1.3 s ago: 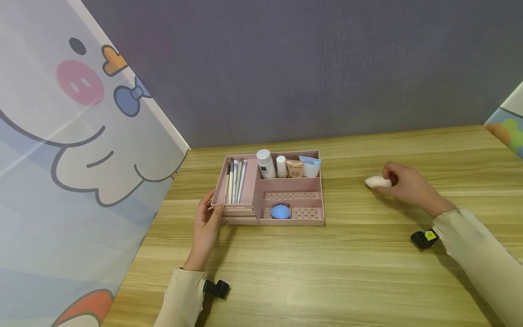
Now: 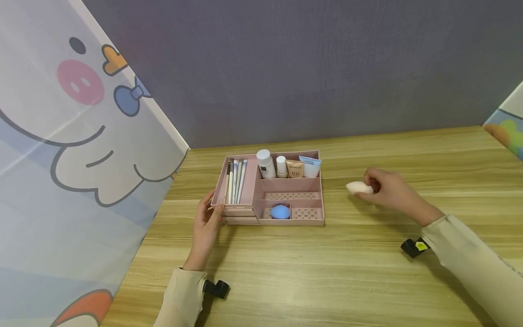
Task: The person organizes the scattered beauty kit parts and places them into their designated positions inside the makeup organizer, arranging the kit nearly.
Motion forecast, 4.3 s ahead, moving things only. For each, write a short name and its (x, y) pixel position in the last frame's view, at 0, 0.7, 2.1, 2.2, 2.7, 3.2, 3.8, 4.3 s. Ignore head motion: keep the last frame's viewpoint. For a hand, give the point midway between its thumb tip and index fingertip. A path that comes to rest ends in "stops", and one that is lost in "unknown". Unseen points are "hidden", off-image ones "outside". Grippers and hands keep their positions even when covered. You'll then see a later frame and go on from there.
cream makeup sponge: (360, 188) (349, 194) (332, 201) (330, 202) (321, 205) (311, 207) (307, 210) hidden
right hand: (368, 193) (356, 200) (340, 209) (338, 209) (328, 213) (318, 215) (311, 216) unknown

